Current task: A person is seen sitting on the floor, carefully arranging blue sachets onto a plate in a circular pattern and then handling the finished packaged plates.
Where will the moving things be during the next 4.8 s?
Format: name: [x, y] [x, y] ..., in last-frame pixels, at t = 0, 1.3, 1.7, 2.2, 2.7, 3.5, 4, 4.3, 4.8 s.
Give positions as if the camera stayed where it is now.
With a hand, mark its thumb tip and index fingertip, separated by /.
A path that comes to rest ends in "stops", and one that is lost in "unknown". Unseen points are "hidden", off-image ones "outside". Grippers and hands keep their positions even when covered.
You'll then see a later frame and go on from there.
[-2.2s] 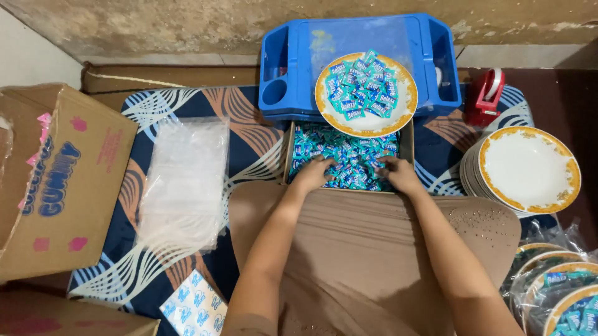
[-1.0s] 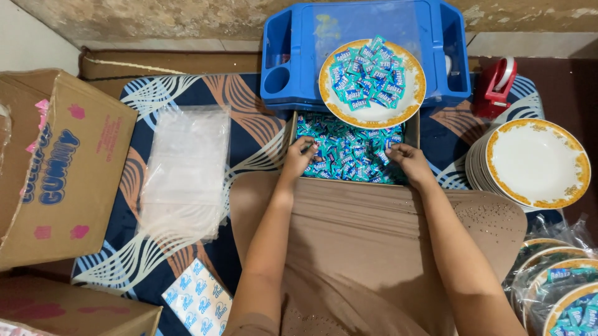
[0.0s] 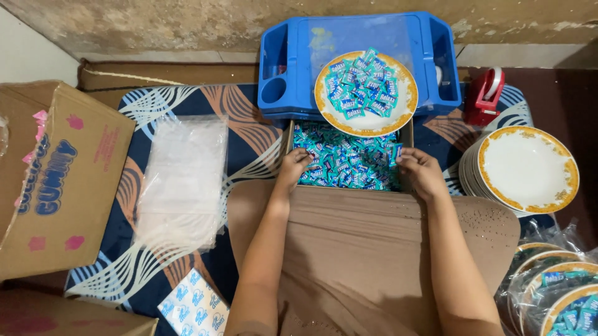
blue-teal candy sachet: [395, 154] [350, 153] [388, 112] [387, 104] stops
blue-teal candy sachet: [308, 157] [339, 158] [333, 119] [339, 108] [346, 106] stops
left hand: [312, 155]/[309, 151] [342, 160]/[343, 155] [341, 129]/[344, 110] [340, 111]/[344, 101] [341, 188]/[334, 163] [325, 166]/[320, 143] [322, 157]/[326, 146] [325, 158]/[327, 147] [318, 155]/[320, 148]
right hand: [400, 160]/[398, 150] [349, 162]/[349, 148] [383, 121]/[390, 102] [405, 141]/[401, 139] [355, 190]/[351, 165] [374, 171]/[373, 148] [378, 165]/[377, 152] [379, 161]/[382, 147] [373, 167]/[374, 149]

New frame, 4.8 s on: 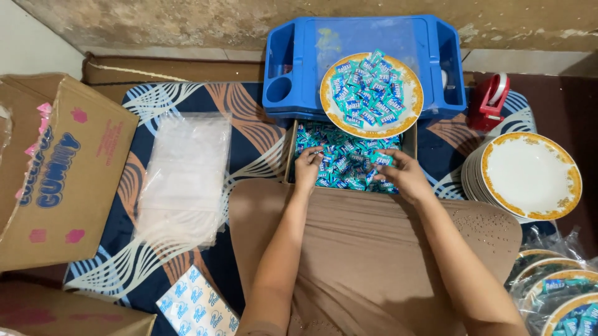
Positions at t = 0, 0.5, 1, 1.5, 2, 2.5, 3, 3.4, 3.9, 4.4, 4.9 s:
blue-teal candy sachet: [382, 161] [390, 103] hidden hidden hidden hidden hidden hidden hidden hidden hidden
blue-teal candy sachet: [318, 157] [312, 157] [359, 134] [387, 108] [394, 108] [392, 111] hidden hidden hidden hidden hidden
left hand: [321, 155]/[323, 148] [318, 153]/[320, 149] [351, 138]/[352, 130] [345, 114]/[364, 95] [358, 125]/[364, 115] [368, 128]/[372, 121] [343, 117]/[353, 113] [325, 158]/[326, 144] [327, 179]/[338, 172] [321, 158]/[326, 152] [309, 150]/[318, 147]
right hand: [377, 168]/[378, 150] [391, 107]/[388, 97] [362, 145]/[359, 123] [389, 112]/[385, 97] [396, 123]/[398, 110] [390, 120]/[392, 107] [413, 118]/[408, 110] [388, 166]/[389, 154] [364, 186]/[360, 173] [382, 165]/[381, 155] [378, 168]/[377, 155]

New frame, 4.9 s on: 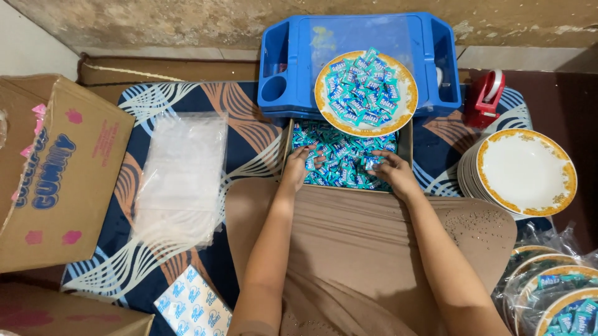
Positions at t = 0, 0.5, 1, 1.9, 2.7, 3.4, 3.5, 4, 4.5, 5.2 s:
blue-teal candy sachet: [373, 162] [397, 144] [406, 102] hidden hidden hidden hidden hidden hidden hidden
blue-teal candy sachet: [311, 160] [304, 152] [304, 154] [342, 101] hidden hidden hidden hidden hidden hidden
blue-teal candy sachet: hidden hidden hidden hidden hidden [318, 159] [315, 157] [305, 158] [310, 163] [312, 159]
left hand: [306, 149]/[315, 145] [312, 152]/[305, 144] [309, 150]/[308, 142] [343, 107]/[344, 90] [331, 172]/[324, 154] [320, 166]/[326, 152] [318, 163]/[321, 151] [312, 154]/[311, 156] [316, 164]/[313, 164] [319, 160]/[318, 160]
right hand: [375, 166]/[373, 153] [401, 148]/[401, 137] [410, 109]/[409, 91] [389, 127]/[391, 113] [362, 186]/[361, 164] [373, 172]/[367, 162] [372, 171]/[368, 159] [375, 167]/[372, 157] [378, 163]/[376, 160] [382, 158]/[380, 160]

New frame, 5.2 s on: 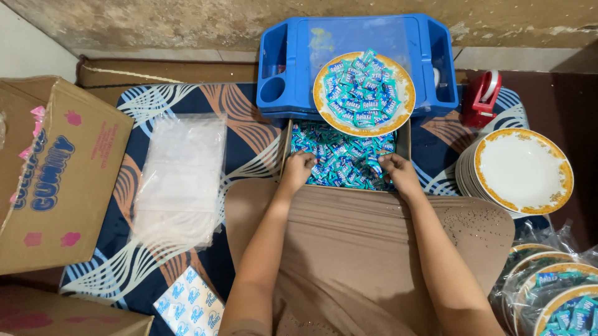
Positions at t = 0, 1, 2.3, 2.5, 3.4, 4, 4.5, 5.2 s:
blue-teal candy sachet: [309, 161] [306, 157] [337, 114] [341, 117] [341, 117] [341, 117] [341, 117] hidden
blue-teal candy sachet: [376, 165] [372, 169] [375, 170] [390, 158] [401, 109] [398, 109] [381, 116] hidden
blue-teal candy sachet: hidden hidden hidden hidden [310, 145] [309, 112] [328, 99] [333, 102]
left hand: [316, 161]/[315, 161] [311, 156]/[311, 156] [320, 129]/[336, 119] [309, 142]/[314, 132] [314, 150]/[314, 143] [300, 116]/[306, 102] [324, 102]/[329, 93] [304, 118]/[305, 108]
right hand: [379, 159]/[377, 161] [377, 163]/[375, 164] [377, 162]/[376, 165] [397, 151]/[395, 150] [407, 109]/[410, 107] [404, 108]/[406, 93] [384, 114]/[381, 107] [344, 119]/[348, 109]

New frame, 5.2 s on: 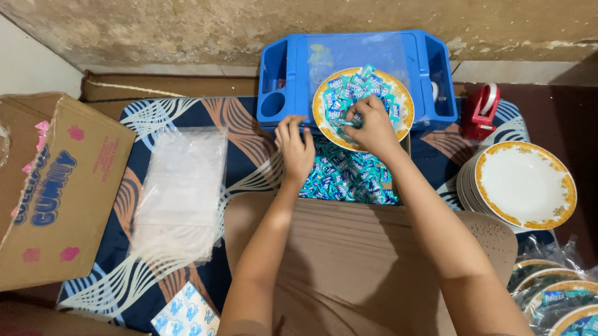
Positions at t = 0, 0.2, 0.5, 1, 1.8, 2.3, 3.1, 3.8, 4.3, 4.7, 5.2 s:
blue-teal candy sachet: hidden hidden hidden hidden [373, 169] [375, 168] [405, 98] [401, 99] [401, 99] [401, 99] hidden
blue-teal candy sachet: hidden hidden hidden hidden [318, 163] [315, 166] [319, 165] [341, 136] [347, 124] stops
left hand: [307, 128]/[307, 119] [310, 143]/[312, 136] [339, 187]/[339, 167] [334, 180]/[336, 173] [324, 167]/[324, 157] [322, 165]/[320, 161] [327, 169]/[324, 165] [350, 139]/[349, 133] [350, 132]/[354, 117] [313, 137]/[309, 128] [324, 162]/[320, 157]
right hand: [346, 130]/[350, 120] [362, 130]/[368, 120] [411, 148]/[413, 151] [364, 191]/[360, 179] [369, 172]/[370, 164] [375, 171]/[374, 165] [399, 112]/[404, 98] [374, 144]/[373, 133] [414, 116]/[411, 107] [405, 105]/[408, 94] [393, 110]/[394, 106]

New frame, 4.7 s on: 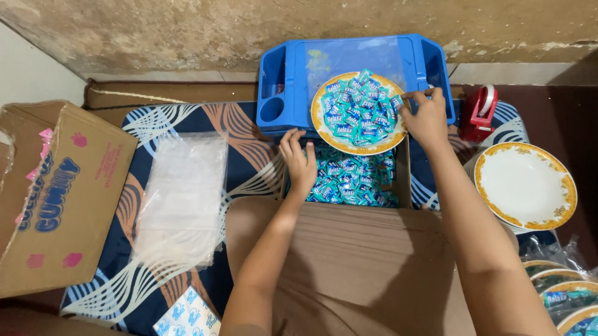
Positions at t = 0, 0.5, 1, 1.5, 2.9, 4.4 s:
left hand: [310, 141]/[306, 133] [322, 167]/[319, 161] [322, 179]/[317, 171] [322, 179]/[318, 172] [313, 167]/[309, 148] [320, 167]/[316, 163]
right hand: [402, 109]/[404, 98] [390, 114]/[390, 110] [368, 142]/[372, 129] [365, 125]/[364, 117] [370, 173]/[371, 167] [364, 182]/[365, 182]

